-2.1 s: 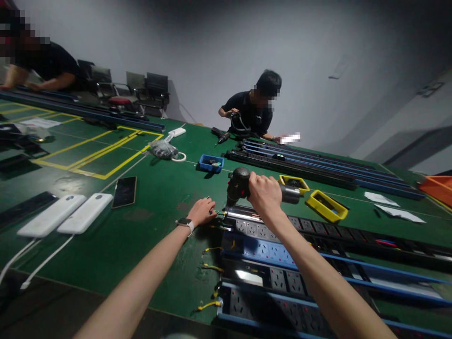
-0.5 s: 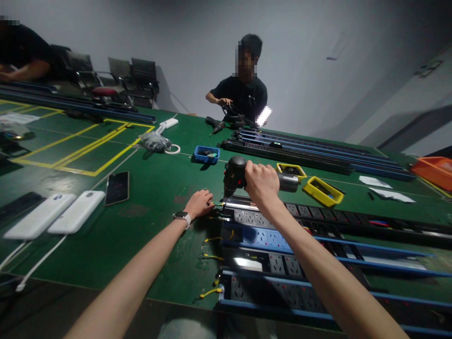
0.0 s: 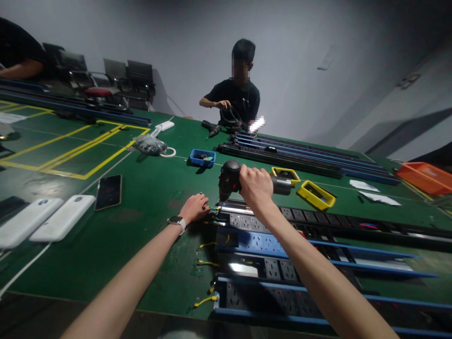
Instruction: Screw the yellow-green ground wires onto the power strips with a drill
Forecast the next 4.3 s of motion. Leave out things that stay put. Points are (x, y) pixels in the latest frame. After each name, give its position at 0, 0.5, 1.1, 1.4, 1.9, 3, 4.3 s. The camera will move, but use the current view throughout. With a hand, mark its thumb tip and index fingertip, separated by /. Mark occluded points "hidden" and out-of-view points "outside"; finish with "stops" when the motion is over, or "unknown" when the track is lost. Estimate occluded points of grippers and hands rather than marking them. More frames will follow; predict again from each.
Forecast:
right hand: (247, 179)/(244, 175) (245, 180)/(242, 175) (239, 180)/(236, 171) (241, 179)/(238, 174) (244, 177)/(241, 171) (246, 178)/(242, 175) (240, 175)/(235, 173)

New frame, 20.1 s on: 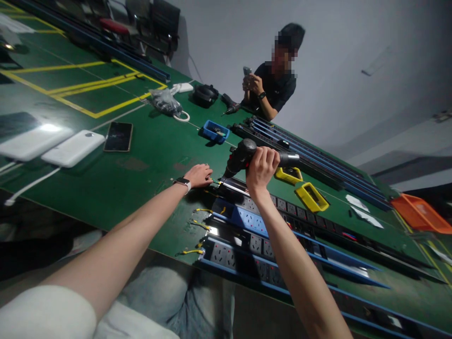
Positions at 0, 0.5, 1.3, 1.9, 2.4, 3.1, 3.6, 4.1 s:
black cordless drill: (251, 154) (254, 153) (256, 155) (253, 153) (258, 153) (256, 153) (289, 117) (305, 216)
right hand: (256, 153)/(254, 151) (260, 154)/(257, 152) (262, 156)/(260, 153) (256, 154)/(253, 149) (258, 154)/(258, 147) (251, 168)/(251, 153) (287, 137)/(299, 127) (300, 212)/(301, 220)

